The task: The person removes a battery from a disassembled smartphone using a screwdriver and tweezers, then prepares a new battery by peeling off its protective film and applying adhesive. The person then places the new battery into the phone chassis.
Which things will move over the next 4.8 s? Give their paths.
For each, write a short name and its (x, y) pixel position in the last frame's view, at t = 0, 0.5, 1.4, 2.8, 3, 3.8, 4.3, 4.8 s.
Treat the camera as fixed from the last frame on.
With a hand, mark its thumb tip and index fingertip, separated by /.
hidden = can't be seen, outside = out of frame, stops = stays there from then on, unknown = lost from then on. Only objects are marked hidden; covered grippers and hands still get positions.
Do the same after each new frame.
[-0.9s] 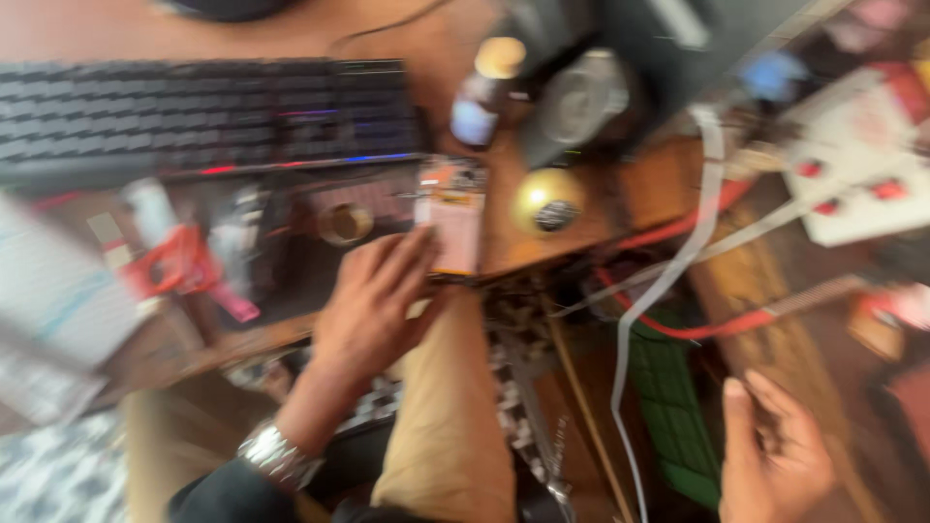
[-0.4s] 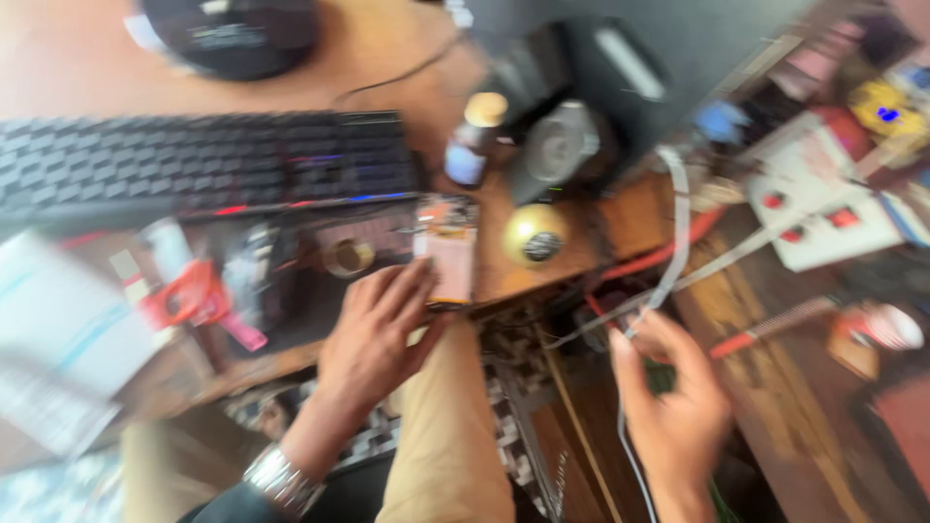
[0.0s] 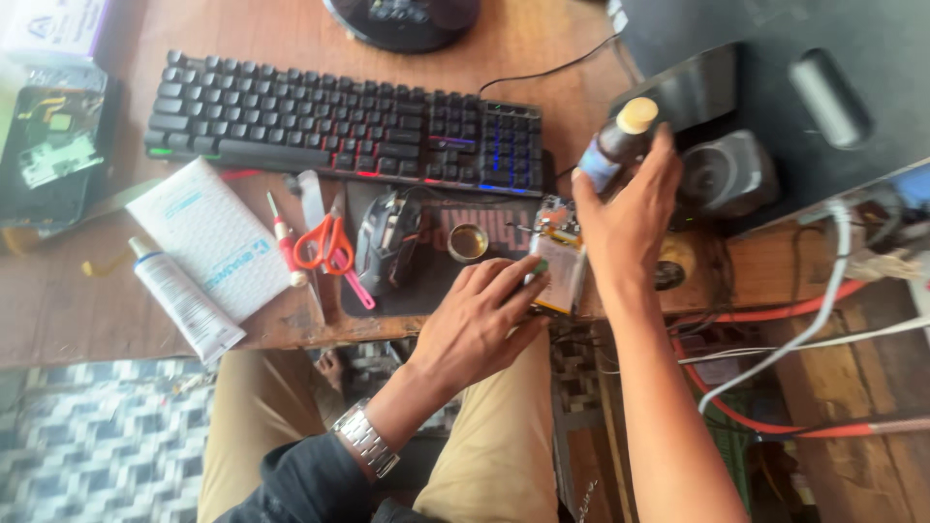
brown glass bottle with blue label: (612, 154) (595, 164) (551, 217) (517, 194) (517, 192) (531, 201) (541, 237) (548, 245)
tan bottle cap: (636, 115) (610, 133) (477, 232) (449, 290) (449, 290) (450, 283) (517, 193) (557, 202)
left hand: (542, 326)/(542, 274) (550, 309)/(548, 272) (479, 216)/(445, 230) (455, 309)/(454, 275) (455, 309)/(455, 276) (457, 298)/(449, 264) (522, 213)/(528, 165) (568, 232)/(574, 162)
right hand: (580, 169)/(662, 115) (567, 178)/(623, 149) (550, 244)/(545, 188) (528, 206)/(491, 181) (527, 204)/(495, 182) (538, 226)/(522, 175) (508, 256)/(548, 198) (520, 274)/(560, 213)

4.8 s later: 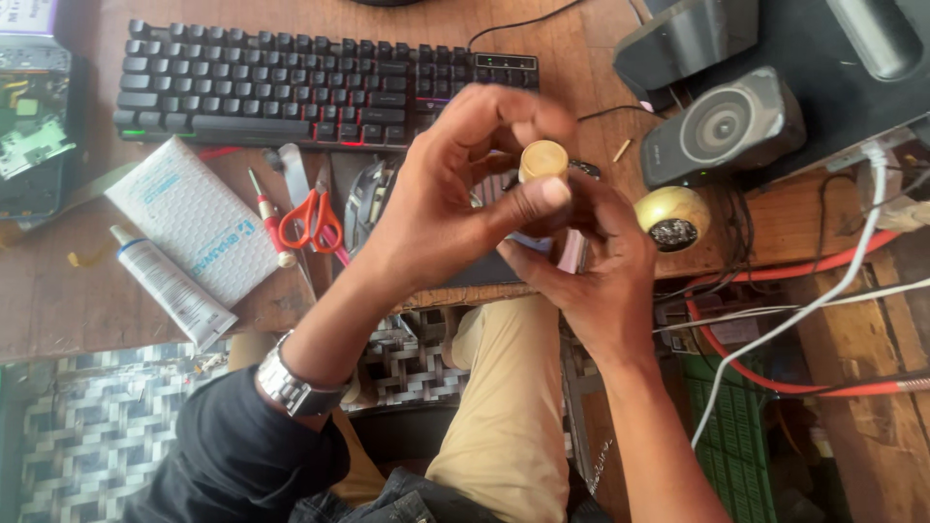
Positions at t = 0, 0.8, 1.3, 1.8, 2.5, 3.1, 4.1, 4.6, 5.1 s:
brown glass bottle with blue label: (542, 211) (552, 197) (587, 129) (592, 30) (588, 52) stops
tan bottle cap: (543, 163) (592, 134) (605, 66) outside outside stops
left hand: (557, 197)/(562, 114) (605, 128)/(612, 104) (609, 120)/(600, 31) (567, 298)/(574, 268) (597, 258)/(607, 231) (599, 262)/(603, 242) (601, 267)/(605, 249) (586, 257)/(590, 248) (580, 267)/(584, 256)
right hand: (512, 244)/(554, 174) (547, 238)/(596, 146) (560, 161)/(593, 104) (561, 53)/(623, 3) (677, 229)/(745, 184) (885, 319)/outside outside unknown

